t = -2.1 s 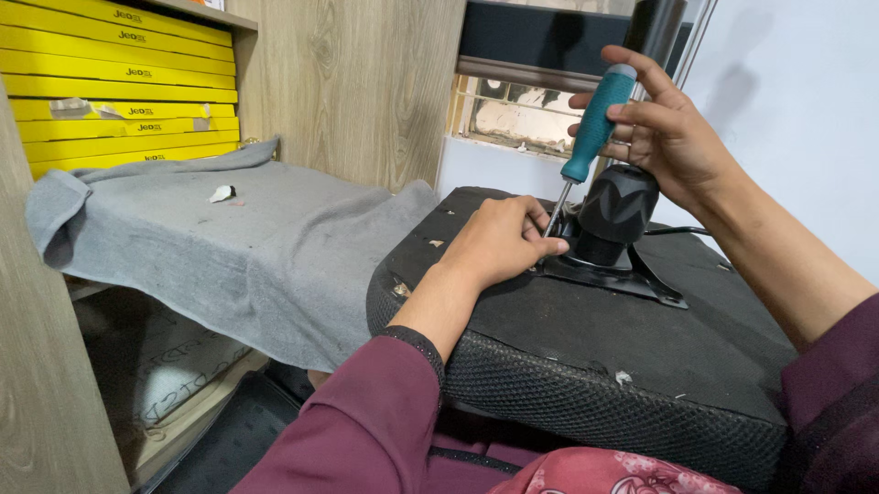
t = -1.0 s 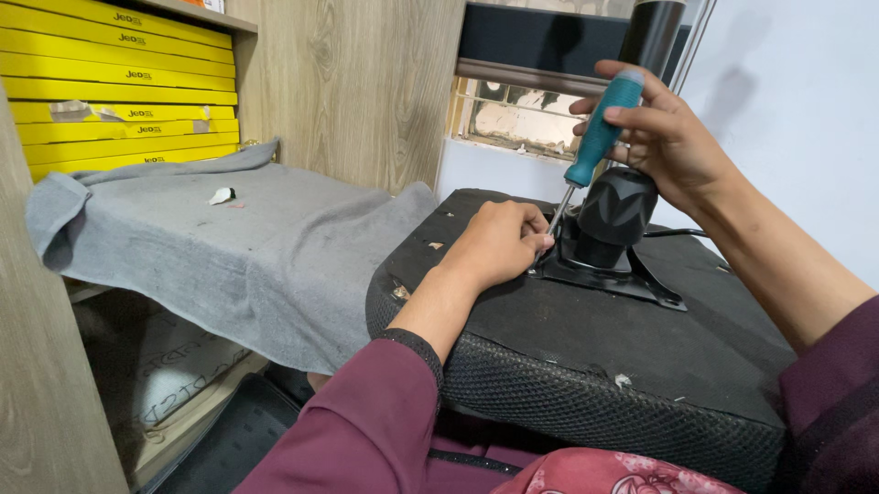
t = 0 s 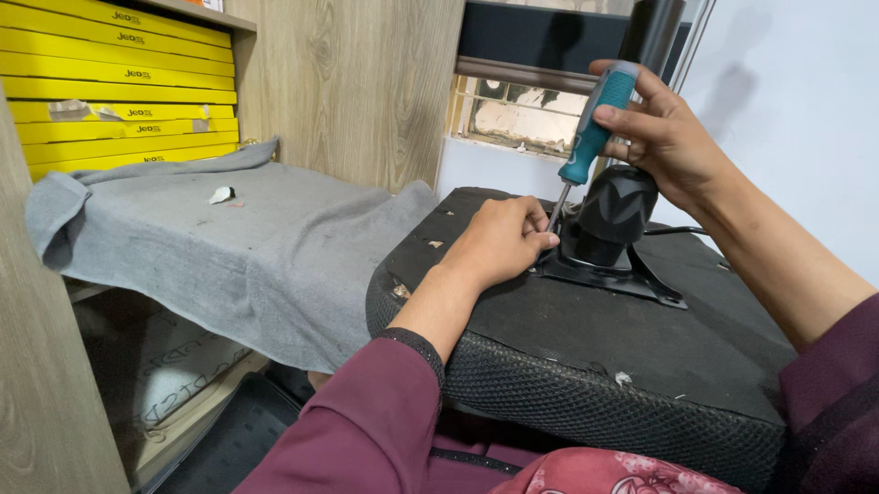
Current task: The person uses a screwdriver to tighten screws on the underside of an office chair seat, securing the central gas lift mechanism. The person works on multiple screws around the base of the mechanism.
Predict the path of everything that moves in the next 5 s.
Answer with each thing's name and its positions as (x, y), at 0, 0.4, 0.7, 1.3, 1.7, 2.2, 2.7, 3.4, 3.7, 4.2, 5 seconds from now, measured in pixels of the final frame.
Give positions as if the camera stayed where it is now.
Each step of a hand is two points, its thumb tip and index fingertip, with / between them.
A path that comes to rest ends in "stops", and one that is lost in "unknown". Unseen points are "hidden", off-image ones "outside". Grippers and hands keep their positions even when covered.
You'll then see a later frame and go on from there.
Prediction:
right hand: (598, 119)/(595, 70) (599, 117)/(603, 61) (614, 118)/(607, 49) (616, 113)/(611, 47) (602, 115)/(600, 56) (607, 114)/(614, 62) (610, 107)/(614, 62) (619, 99)/(613, 67) (628, 104)/(617, 50) (627, 107)/(613, 50) (615, 103)/(606, 71)

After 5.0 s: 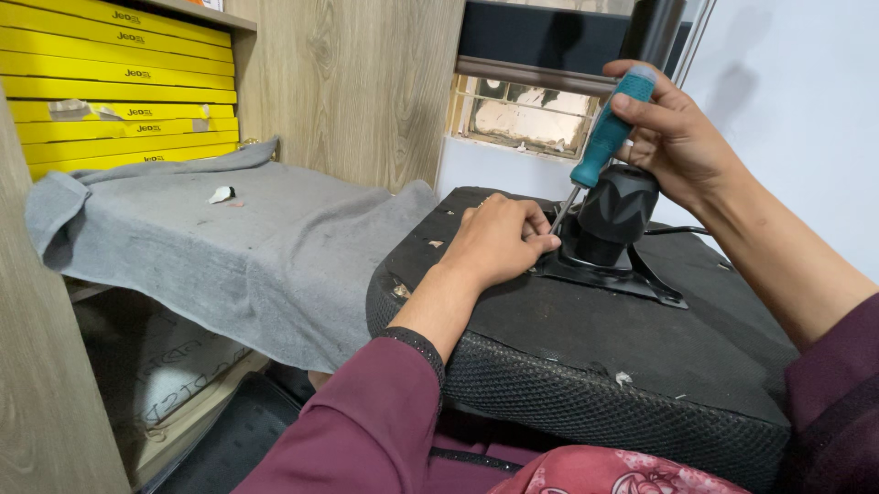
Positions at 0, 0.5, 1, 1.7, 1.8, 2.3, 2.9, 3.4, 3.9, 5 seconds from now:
teal and grey screwdriver: (592, 161) (587, 159) (582, 160) (585, 156) (593, 157) (590, 153) (598, 157) (614, 163) (599, 154) (589, 154)
left hand: (556, 242)/(540, 238) (556, 252)/(537, 243) (552, 240)/(544, 238) (557, 241)/(547, 239) (565, 250)/(543, 245) (558, 234)/(561, 241) (559, 232)/(563, 238) (567, 241)/(560, 237) (560, 233)/(560, 238) (560, 245)/(545, 240)
right hand: (614, 102)/(605, 70) (617, 105)/(609, 62) (616, 112)/(610, 50) (612, 99)/(609, 61) (613, 97)/(618, 65) (625, 106)/(620, 53) (645, 107)/(634, 49) (643, 108)/(622, 92) (631, 123)/(646, 55) (624, 84)/(626, 54)

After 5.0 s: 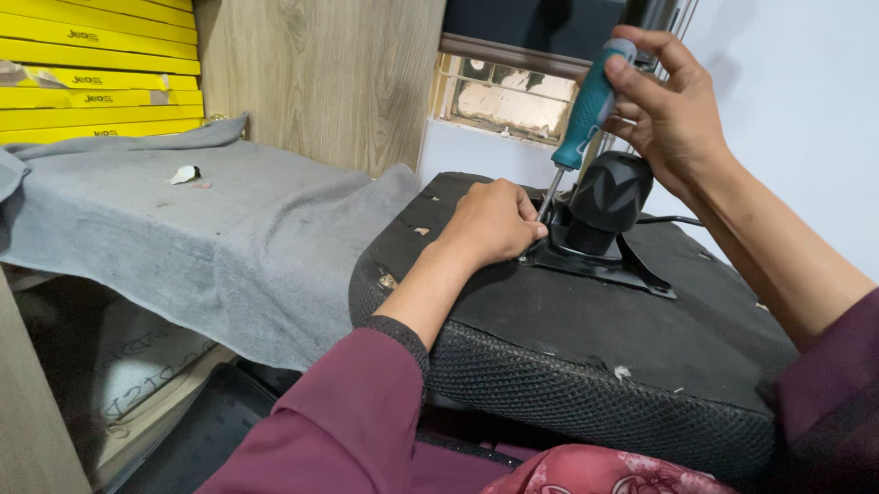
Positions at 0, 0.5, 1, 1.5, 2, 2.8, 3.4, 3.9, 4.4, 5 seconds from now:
left hand: (543, 232)/(528, 227) (542, 235)/(524, 232) (544, 239)/(523, 237) (545, 217)/(543, 209) (546, 225)/(532, 217) (548, 231)/(527, 226) (549, 214)/(545, 206) (545, 222)/(530, 220) (547, 224)/(525, 223) (552, 231)/(523, 227)
right hand: (615, 69)/(617, 39) (621, 72)/(615, 39) (617, 66)/(609, 41) (623, 53)/(606, 28) (612, 66)/(609, 41) (615, 58)/(609, 45) (614, 63)/(601, 37) (604, 67)/(595, 33) (605, 65)/(602, 38) (604, 72)/(607, 41)

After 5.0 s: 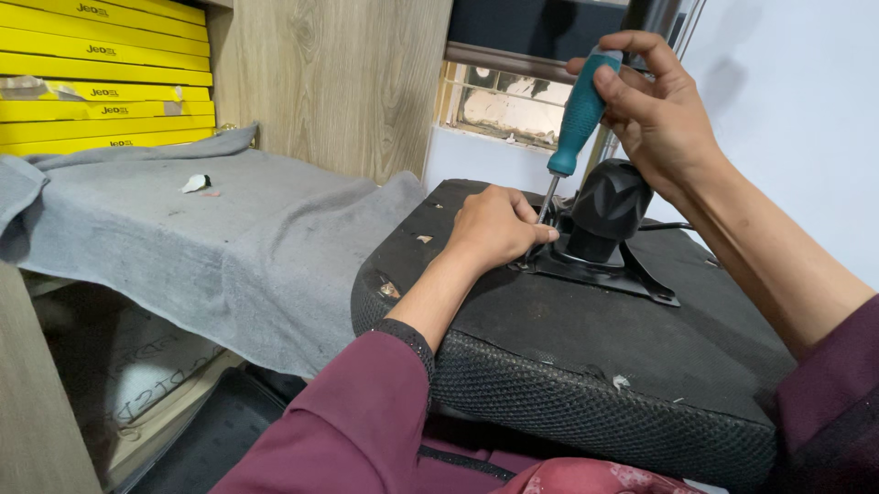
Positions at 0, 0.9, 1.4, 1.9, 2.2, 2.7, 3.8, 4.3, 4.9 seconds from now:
left hand: (554, 238)/(526, 234) (553, 216)/(554, 207) (550, 222)/(529, 214) (551, 210)/(542, 196) (545, 216)/(536, 212) (555, 224)/(534, 217) (550, 224)/(531, 218) (545, 218)/(536, 216) (550, 213)/(556, 212)
right hand: (603, 80)/(605, 48) (609, 75)/(607, 37) (590, 80)/(601, 39) (603, 82)/(596, 39) (593, 87)/(600, 35) (582, 98)/(596, 43) (590, 95)/(604, 42) (582, 94)/(577, 61) (579, 96)/(581, 66)

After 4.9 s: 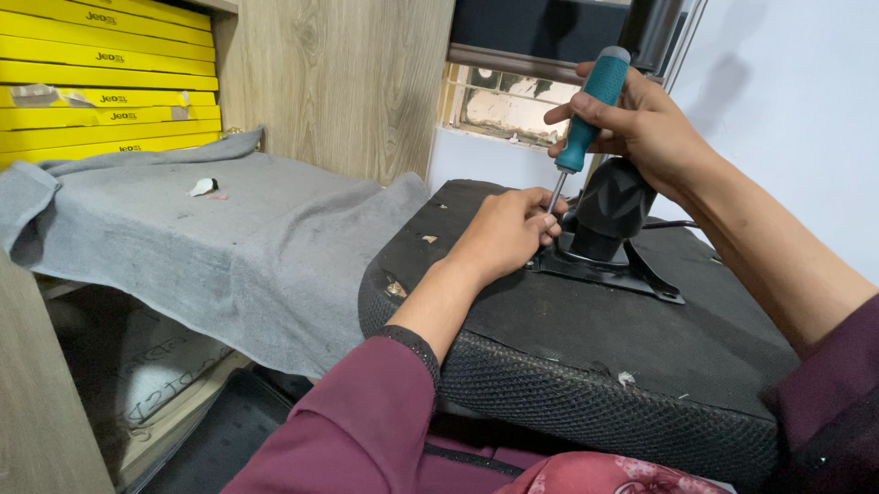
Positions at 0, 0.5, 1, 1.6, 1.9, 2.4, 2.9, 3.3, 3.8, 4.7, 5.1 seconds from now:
left hand: (553, 214)/(560, 213) (560, 233)/(534, 225) (555, 220)/(542, 223) (550, 218)/(550, 215) (556, 224)/(539, 214) (554, 217)/(542, 208) (553, 216)/(540, 205) (549, 207)/(551, 201) (558, 209)/(548, 189) (556, 190)/(566, 184) (551, 197)/(561, 193)
right hand: (581, 98)/(583, 69) (580, 111)/(604, 43) (576, 114)/(599, 37) (574, 115)/(597, 38) (567, 130)/(605, 30) (567, 135)/(603, 40) (566, 143)/(602, 46) (566, 144)/(603, 36) (569, 124)/(599, 42) (568, 122)/(601, 28) (573, 121)/(604, 29)

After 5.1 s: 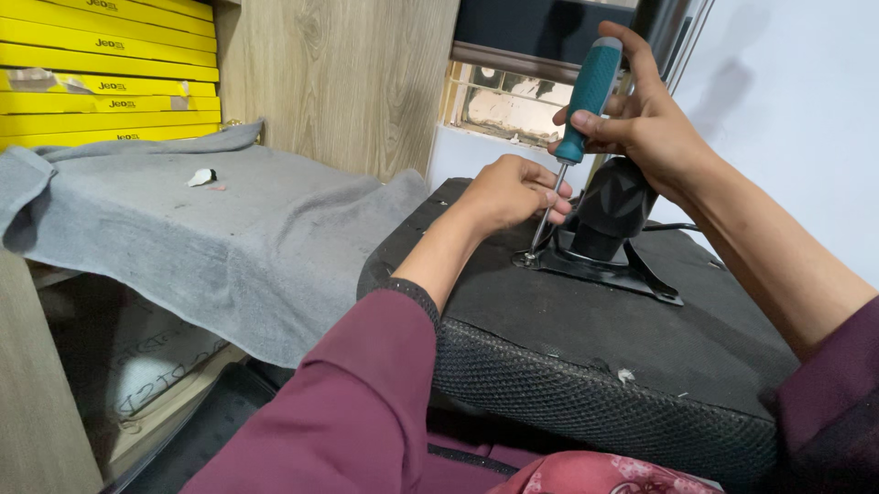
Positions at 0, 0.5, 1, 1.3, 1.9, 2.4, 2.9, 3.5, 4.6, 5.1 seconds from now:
left hand: (551, 195)/(562, 191) (562, 210)/(540, 195) (556, 199)/(566, 196) (567, 213)/(544, 206) (557, 194)/(562, 195) (565, 214)/(538, 206) (557, 204)/(549, 207) (556, 200)/(566, 197) (559, 206)/(549, 200) (556, 194)/(567, 195)
right hand: (576, 118)/(609, 27) (572, 114)/(604, 27) (576, 114)/(609, 28) (574, 114)/(609, 21) (577, 112)/(607, 27) (579, 104)/(612, 21) (578, 108)/(605, 25) (568, 124)/(611, 22) (567, 135)/(608, 28) (567, 134)/(606, 26)

